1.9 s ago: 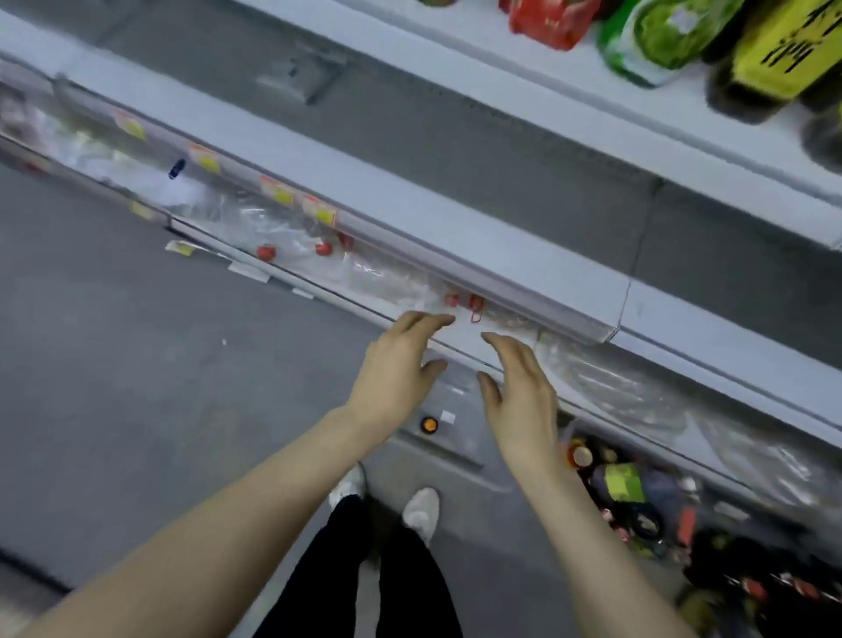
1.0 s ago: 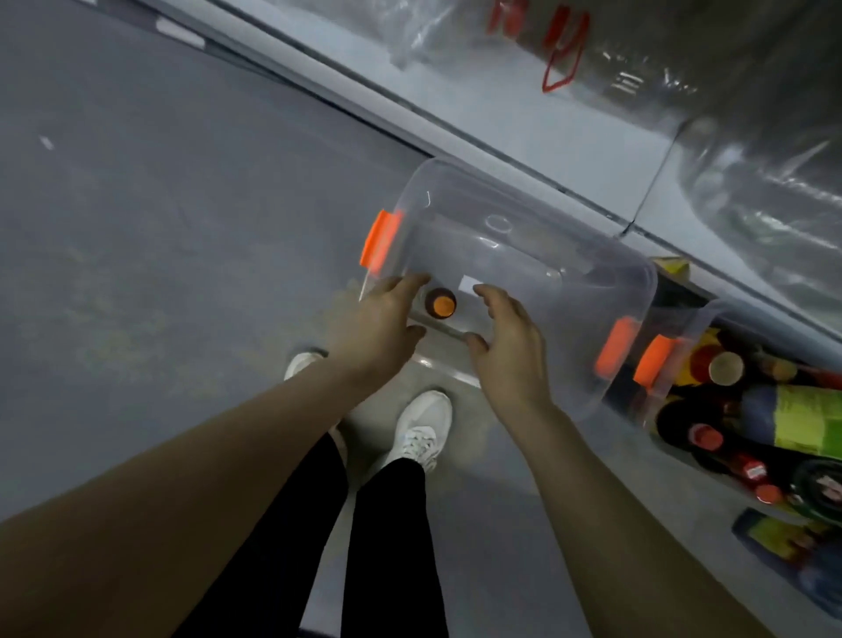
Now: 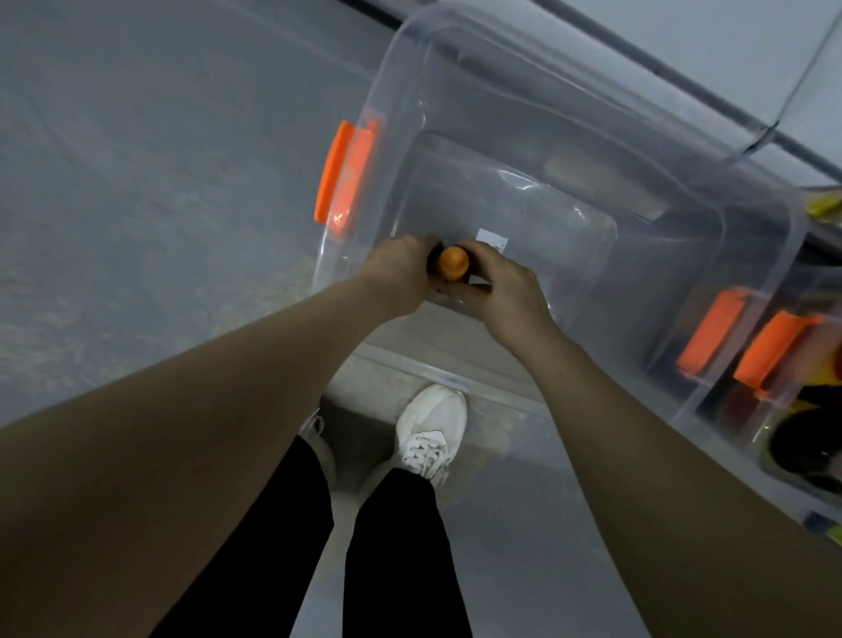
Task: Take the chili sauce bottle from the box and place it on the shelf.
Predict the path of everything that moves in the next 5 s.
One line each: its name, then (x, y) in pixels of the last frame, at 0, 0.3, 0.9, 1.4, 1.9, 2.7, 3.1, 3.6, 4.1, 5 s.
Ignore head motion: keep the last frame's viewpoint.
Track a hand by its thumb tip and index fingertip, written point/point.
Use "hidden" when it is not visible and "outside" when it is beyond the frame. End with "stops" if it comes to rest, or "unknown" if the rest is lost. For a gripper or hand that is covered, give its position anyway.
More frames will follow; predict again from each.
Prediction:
left hand: (440, 276)/(438, 253) (437, 234)/(460, 219) unknown
right hand: (441, 288)/(448, 254) (484, 247)/(477, 222) unknown

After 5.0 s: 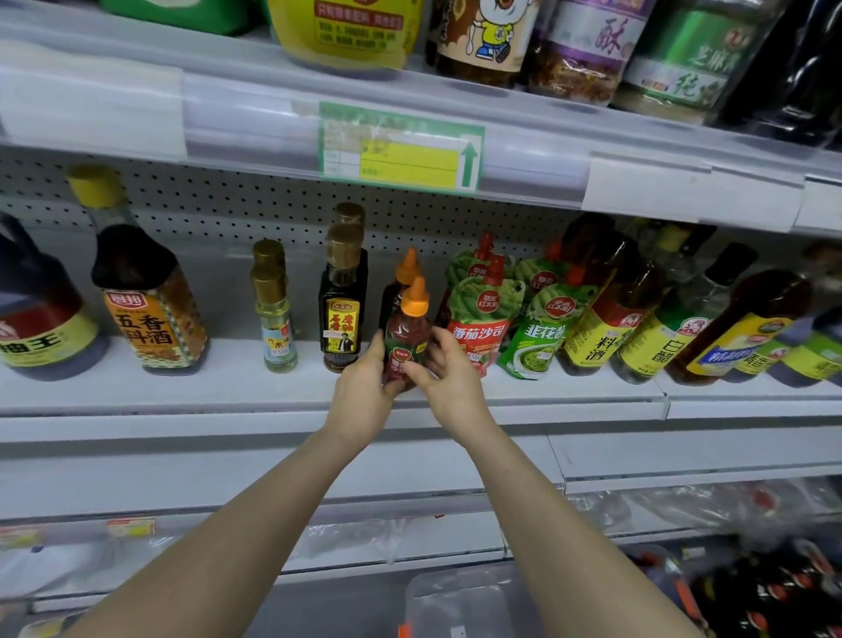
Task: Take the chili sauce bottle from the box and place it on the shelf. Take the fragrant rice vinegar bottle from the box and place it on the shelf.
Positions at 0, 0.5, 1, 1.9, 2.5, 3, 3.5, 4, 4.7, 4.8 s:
left hand: (408, 376)/(390, 323) (404, 368)/(389, 333) (399, 386)/(385, 331) (673, 534)/(657, 492) (835, 580)/(829, 537) outside (735, 624)/(715, 585) (660, 613)/(637, 574) (656, 611)/(628, 570) (668, 614)/(636, 573)
right hand: (406, 367)/(422, 329) (413, 365)/(414, 332) (420, 384)/(424, 335) (695, 538)/(670, 500) outside outside outside/(781, 617) (690, 612)/(686, 599) (668, 601)/(653, 576) (672, 600)/(662, 576)

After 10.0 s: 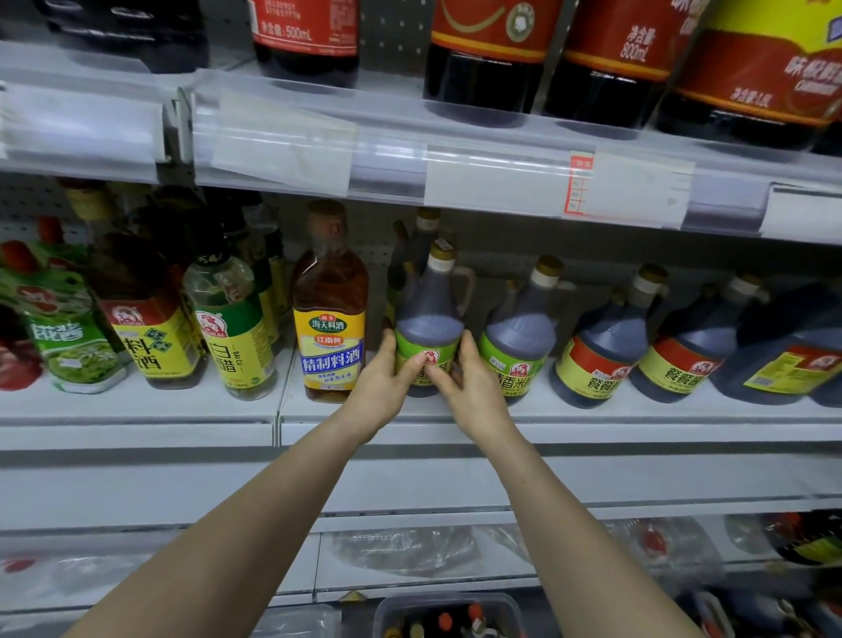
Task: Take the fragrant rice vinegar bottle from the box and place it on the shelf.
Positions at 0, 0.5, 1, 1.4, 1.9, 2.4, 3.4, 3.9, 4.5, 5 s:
rice vinegar jug with green-yellow label: outside outside outside outside outside outside outside (494, 637) outside (535, 636)
left hand: (424, 350)/(393, 321) (422, 348)/(401, 324) (415, 406)/(415, 374) (456, 511)/(458, 482) outside outside outside outside/(480, 625) outside/(489, 612) outside/(517, 589)
right hand: (424, 361)/(456, 322) (425, 355)/(450, 326) (452, 411)/(462, 379) (500, 512)/(495, 476) outside/(552, 620) outside outside (511, 627)/(508, 625) (536, 605)/(531, 610) (564, 572)/(557, 583)

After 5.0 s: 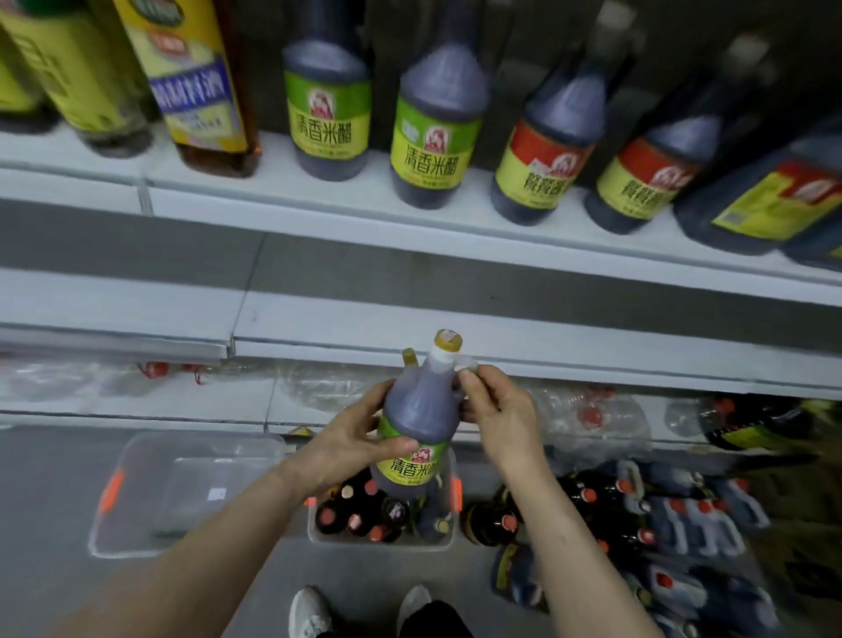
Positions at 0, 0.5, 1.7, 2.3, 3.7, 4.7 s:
rice vinegar jug with green-yellow label: (418, 424) (432, 330) (444, 127) (447, 119) (446, 89) (453, 98)
rice vinegar jug with green-yellow label: (438, 121) (438, 121) (438, 121) (456, 4) outside hidden
left hand: (416, 446)/(409, 382) (428, 357)/(423, 286) (429, 165)/(414, 88) (428, 174)/(413, 91) (427, 145)/(409, 97) (364, 460)/(370, 432)
right hand: (460, 370)/(451, 380) (433, 364)/(459, 280) (442, 158)/(491, 75) (445, 160)/(481, 97) (455, 139)/(475, 109) (441, 454)/(443, 430)

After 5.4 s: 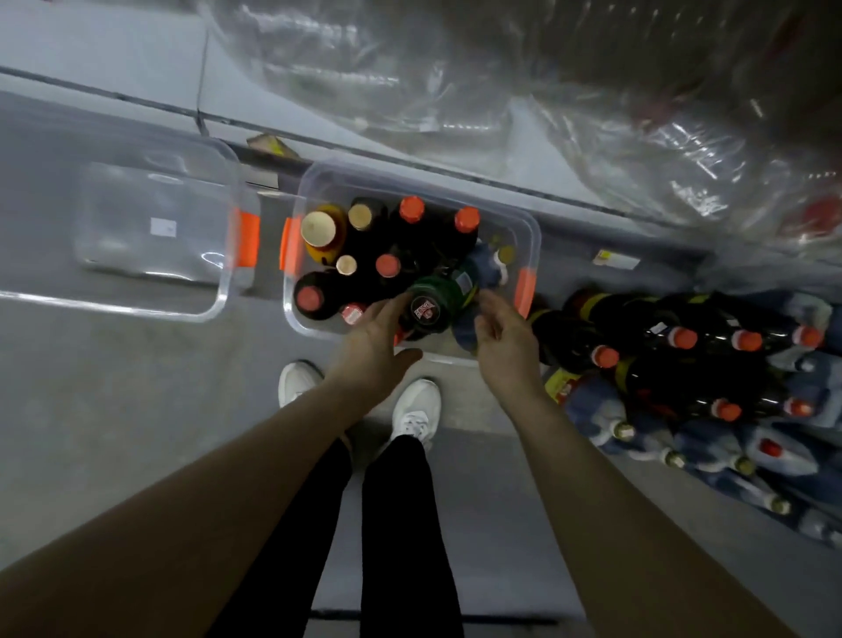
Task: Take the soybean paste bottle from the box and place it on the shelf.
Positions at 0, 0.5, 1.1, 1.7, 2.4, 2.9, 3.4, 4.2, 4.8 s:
green and yellow soybean paste jar: (438, 300) (431, 303) (455, 278) (636, 348) hidden hidden hidden hidden hidden
left hand: (417, 353)/(407, 292) (417, 320)/(416, 282) (422, 289)/(435, 253) (489, 378)/(490, 210) unknown
right hand: (480, 321)/(479, 286) (434, 334)/(433, 276) (443, 310)/(459, 254) (539, 251)/(517, 241) unknown

